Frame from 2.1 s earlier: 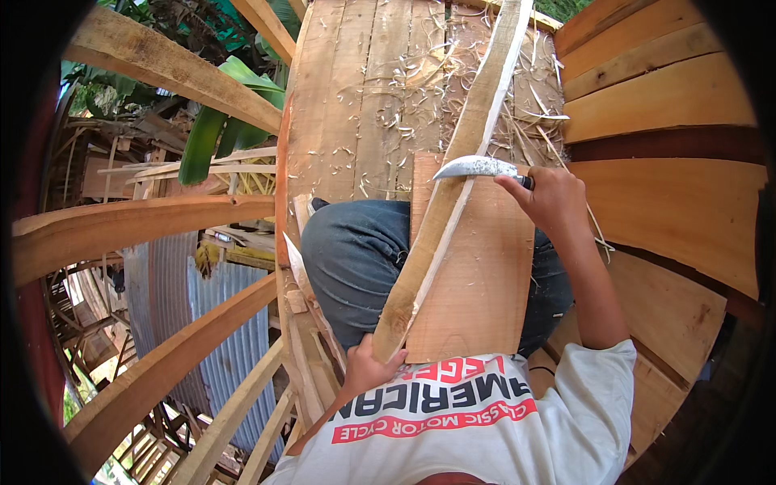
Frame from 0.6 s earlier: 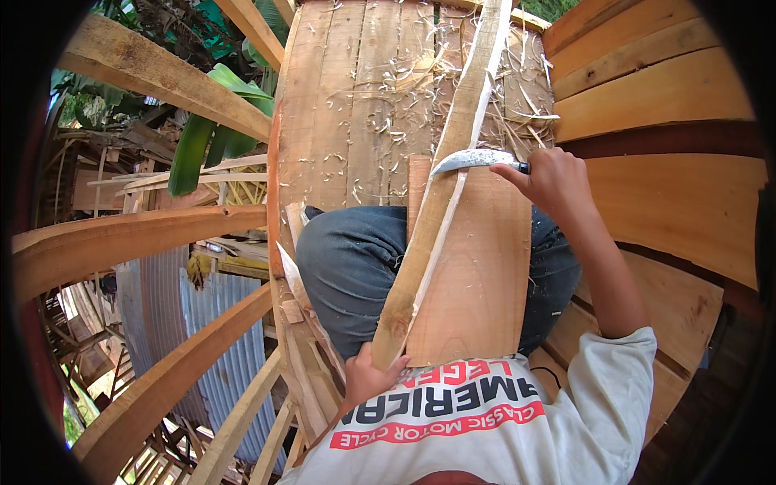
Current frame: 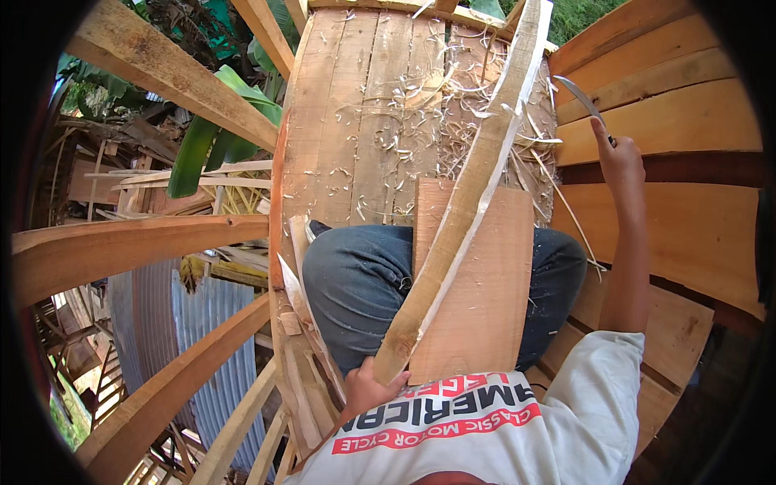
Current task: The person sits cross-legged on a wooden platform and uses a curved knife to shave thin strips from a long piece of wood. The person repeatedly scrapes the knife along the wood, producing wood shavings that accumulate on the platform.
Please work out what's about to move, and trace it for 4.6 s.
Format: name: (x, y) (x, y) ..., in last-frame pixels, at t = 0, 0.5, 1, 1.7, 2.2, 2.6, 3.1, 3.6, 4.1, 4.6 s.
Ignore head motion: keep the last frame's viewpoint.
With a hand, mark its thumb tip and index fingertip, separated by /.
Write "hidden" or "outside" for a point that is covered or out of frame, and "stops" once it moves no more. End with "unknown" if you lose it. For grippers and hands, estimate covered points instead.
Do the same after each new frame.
curved knife: (590, 108) (506, 145) (504, 98) (514, 48) (528, 26) (562, 52) (560, 114) (520, 138) (501, 130) (489, 97)
long wooden stick: (472, 189) (454, 195) (450, 199) (452, 181) (461, 168) (475, 166) (456, 166) (443, 167) (444, 166) (432, 162)
left hand: (410, 374)/(383, 367) (406, 376)/(382, 369) (409, 376)/(384, 369) (409, 373)/(385, 366) (406, 371)/(380, 366) (407, 375)/(378, 369) (397, 368)/(379, 359) (391, 363)/(375, 351) (393, 364)/(376, 356) (396, 368)/(382, 360)
right hand: (590, 122)/(608, 160) (511, 155)/(552, 178) (510, 110)/(551, 134) (521, 57)/(555, 75) (537, 37)/(564, 60) (562, 55)/(573, 84) (542, 126)/(547, 151) (523, 154)/(528, 167) (526, 152)/(528, 153) (518, 119)/(526, 122)

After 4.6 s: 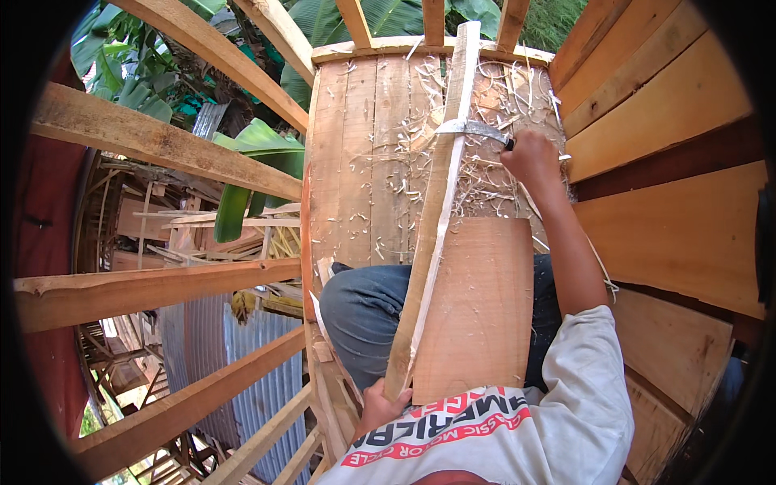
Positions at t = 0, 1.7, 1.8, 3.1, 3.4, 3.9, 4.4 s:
curved knife: (479, 130) (557, 107) (557, 110) (520, 193) (534, 174) (496, 270) (508, 265)
long wooden stick: (439, 200) (482, 204) (481, 205) (452, 242) (459, 244) (486, 223) (486, 234)
left hand: (411, 391)/(400, 384) (417, 399)/(402, 388) (417, 399)/(402, 388) (436, 382)/(432, 358) (441, 381)/(439, 363) (454, 377)/(444, 339) (455, 385)/(444, 346)
right hand: (510, 146)/(520, 147) (553, 120)/(558, 134) (552, 126)/(558, 140) (509, 210)/(524, 224) (531, 189)/(532, 216) (497, 290)/(529, 282) (506, 283)/(547, 272)

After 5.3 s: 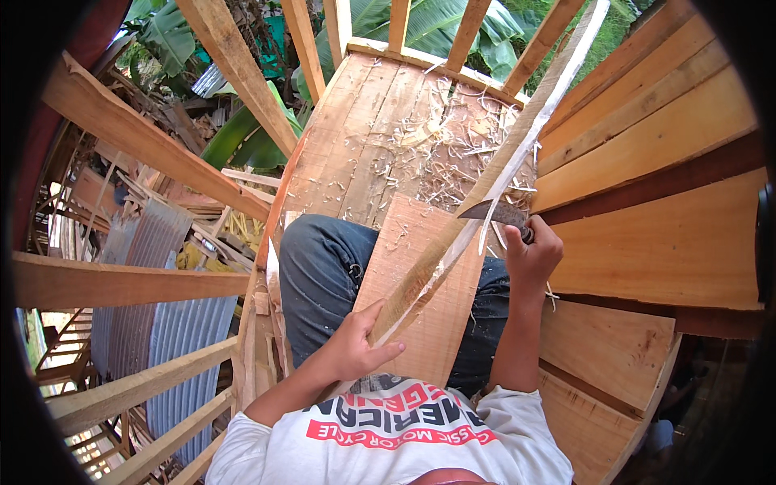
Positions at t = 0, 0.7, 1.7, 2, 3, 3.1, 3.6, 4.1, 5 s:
curved knife: (502, 213) (577, 205) (527, 222) (518, 216) (509, 220) (493, 236) (501, 240) (514, 254) (458, 253)
long wooden stick: (478, 204) (498, 223) (486, 225) (479, 227) (474, 217) (481, 220) (486, 203) (481, 214) (420, 203)
left hand: (404, 348)/(403, 305) (404, 360)/(405, 325) (384, 355)/(382, 322) (372, 353)/(371, 319) (356, 352)/(363, 316) (357, 353)/(367, 315) (344, 363)/(355, 331) (343, 376)/(348, 339) (328, 352)/(338, 351)
right hand: (499, 218)/(527, 234) (568, 213)/(551, 243) (503, 245)/(506, 259) (497, 239)/(501, 253) (489, 240)/(495, 253) (487, 247)/(488, 261) (497, 285)/(490, 284) (490, 311)/(484, 315) (431, 294)/(431, 300)

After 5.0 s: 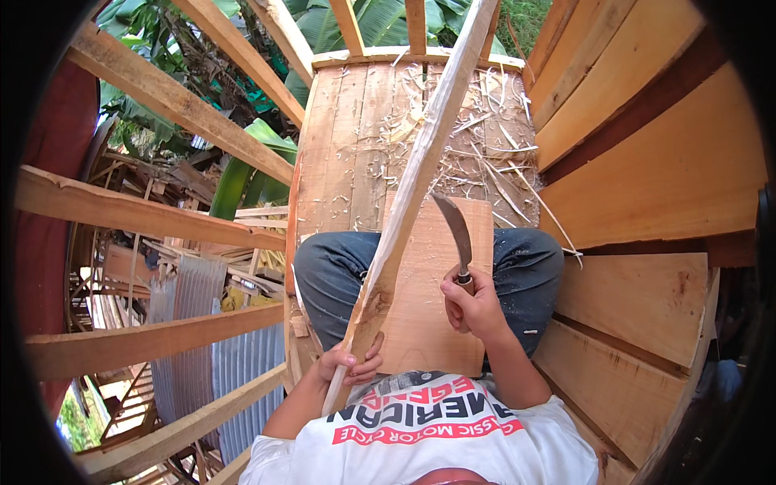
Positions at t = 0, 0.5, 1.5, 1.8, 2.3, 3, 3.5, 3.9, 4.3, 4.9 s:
curved knife: (460, 235) (437, 210) (439, 269) (430, 287) (500, 241) (450, 231) (451, 216) (423, 290) (425, 286) (434, 276)
long wooden stick: (410, 196) (412, 216) (453, 213) (446, 215) (448, 218) (403, 205) (426, 220) (416, 217) (422, 224) (417, 228)
left hand: (352, 359)/(366, 356) (360, 363)/(395, 350) (425, 330)/(429, 309) (422, 332)/(422, 307) (418, 339)/(417, 307) (366, 325)/(347, 296) (390, 326)/(370, 315) (396, 320)/(371, 314) stops
right hand: (441, 283)/(444, 288) (403, 261)/(406, 249) (451, 297)/(459, 299) (444, 295)/(464, 299) (489, 256)/(496, 272) (421, 263)/(424, 241) (431, 249)/(431, 254) (437, 304)/(464, 309) (437, 297)/(468, 301) (442, 283)/(474, 279)

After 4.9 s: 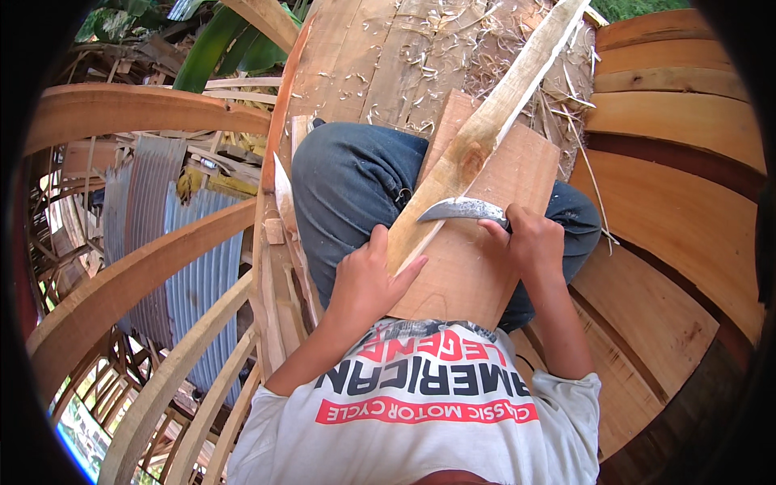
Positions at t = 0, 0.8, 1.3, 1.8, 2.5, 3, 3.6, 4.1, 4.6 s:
curved knife: (470, 210) (461, 218) (447, 243) (447, 234) (444, 234) (453, 216) (444, 215) (442, 211) (448, 207)
long wooden stick: (470, 148) (471, 152) (464, 150) (463, 153) (452, 154) (448, 156) (448, 156) (447, 153) (455, 154)
left hand: (420, 259)/(386, 247) (418, 259)/(384, 250) (418, 259)/(381, 248) (411, 264)/(382, 247) (406, 267)/(394, 234) (401, 268)/(394, 235) (402, 265)/(395, 236) (403, 264)/(395, 238) (408, 262)/(396, 238)
right hand: (481, 223)/(516, 228) (479, 263)/(477, 263) (475, 279)/(476, 276) (471, 268)/(472, 264) (462, 267)/(475, 263) (469, 238)/(494, 247) (469, 229)/(495, 240) (467, 221)/(494, 233) (472, 218)/(500, 232)

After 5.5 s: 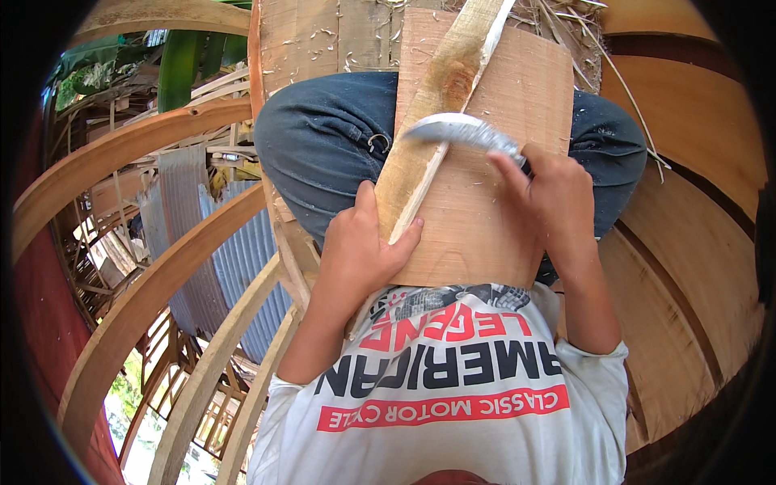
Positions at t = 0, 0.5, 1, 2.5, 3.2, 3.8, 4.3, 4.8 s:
curved knife: (470, 131) (455, 162) (550, 85) (435, 200) (448, 163) (468, 140) (462, 140) (474, 112)
long wooden stick: (449, 87) (455, 91) (451, 96) (452, 111) (458, 114) (462, 114) (459, 115) (457, 131)
left hand: (418, 220)/(379, 202) (412, 224)/(383, 202) (415, 223)/(382, 205) (397, 264)/(387, 254) (398, 266)/(386, 250) (396, 273)/(383, 260) (397, 272)/(385, 263) (396, 282)/(388, 279)
right hand: (492, 161)/(530, 175) (493, 160)/(533, 177) (543, 124)/(570, 156) (462, 224)/(494, 221) (465, 185)/(509, 196) (492, 167)/(524, 178) (480, 158)/(521, 172) (497, 141)/(531, 161)

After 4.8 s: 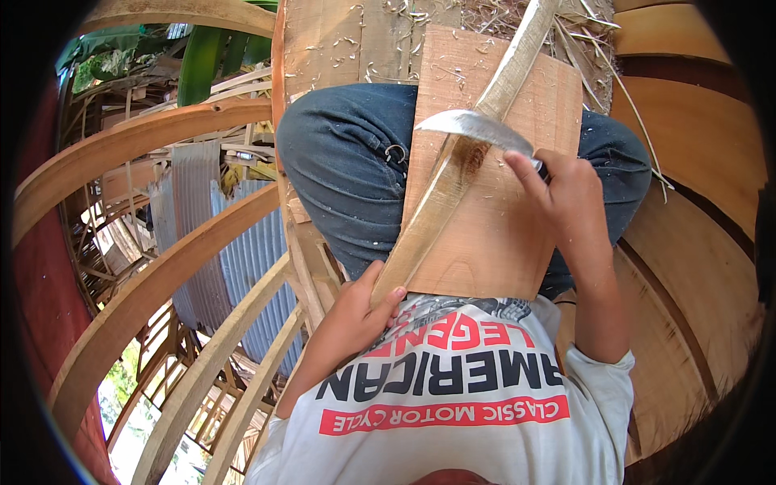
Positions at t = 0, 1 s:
curved knife: (485, 129) (485, 151)
right hand: (505, 157)/(537, 177) (502, 177)/(532, 196)

